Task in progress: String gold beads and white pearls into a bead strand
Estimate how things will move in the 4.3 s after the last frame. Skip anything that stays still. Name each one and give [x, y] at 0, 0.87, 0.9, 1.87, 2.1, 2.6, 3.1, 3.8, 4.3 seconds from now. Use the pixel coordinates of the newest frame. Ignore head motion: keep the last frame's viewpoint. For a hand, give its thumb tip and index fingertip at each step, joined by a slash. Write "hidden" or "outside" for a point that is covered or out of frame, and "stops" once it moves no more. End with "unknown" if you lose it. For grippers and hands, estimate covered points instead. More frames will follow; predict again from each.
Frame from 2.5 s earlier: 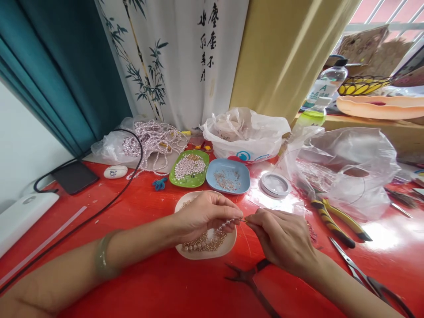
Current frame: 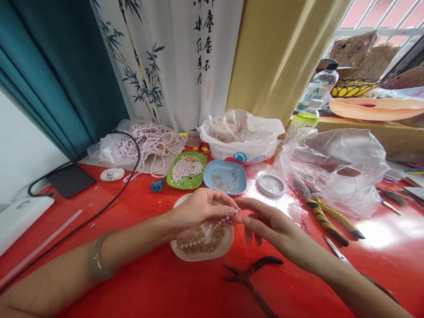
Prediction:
pearl and gold bead strand: [220, 223] [215, 234] [215, 233] [215, 235] [210, 236] [214, 229] [211, 220] [220, 228] [219, 228]
yellow tweezers: hidden [272, 225] [273, 225] [251, 220] [259, 224] [264, 221] stops
black-handled needle-nose pliers: [247, 277] [247, 277] [247, 277] [247, 277] [247, 277] [249, 281] [270, 223] [266, 202] [273, 194]
left hand: [237, 211]/[235, 210] [240, 226]/[236, 222] [240, 226]/[237, 222] [235, 218]/[234, 219] [236, 220]/[235, 223] [237, 211]/[233, 212] [231, 201]/[234, 201] [236, 211]/[245, 211] [237, 214]/[238, 216]
right hand: [244, 217]/[233, 211] [253, 216]/[251, 226] [253, 217]/[252, 226] [253, 211]/[255, 218] [267, 229]/[261, 222] [266, 313]/[256, 268] [272, 241]/[248, 233] [276, 230]/[254, 217] [283, 217]/[257, 204]

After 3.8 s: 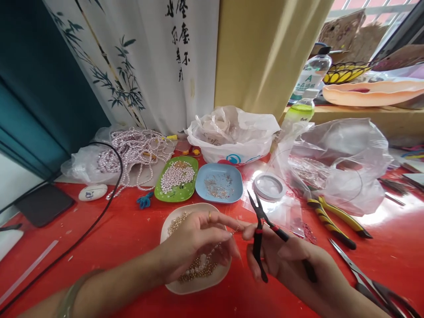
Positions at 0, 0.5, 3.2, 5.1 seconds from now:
pearl and gold bead strand: [213, 254] [213, 254] [213, 244] [209, 248]
black-handled needle-nose pliers: [264, 221] [272, 212] hidden [263, 282]
left hand: [231, 231]/[241, 229] [233, 234]/[234, 235] [229, 222]/[239, 218] [235, 232]/[231, 224]
right hand: [279, 253]/[252, 240] [286, 237]/[255, 223] unknown

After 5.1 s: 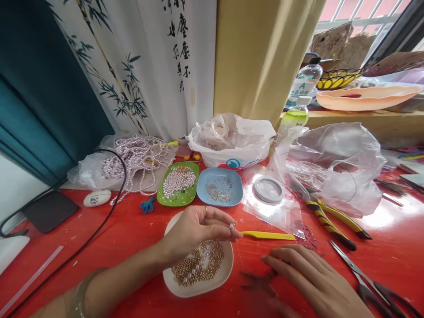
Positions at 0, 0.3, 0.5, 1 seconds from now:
pearl and gold bead strand: [211, 249] [203, 260] [212, 259] [212, 262]
left hand: [235, 233]/[231, 226] [236, 241]/[235, 233] [239, 247]/[240, 220] [236, 248]/[244, 231]
right hand: [274, 296]/[262, 264] [251, 247]/[236, 240] [247, 232]/[240, 244] [246, 236]/[244, 247]

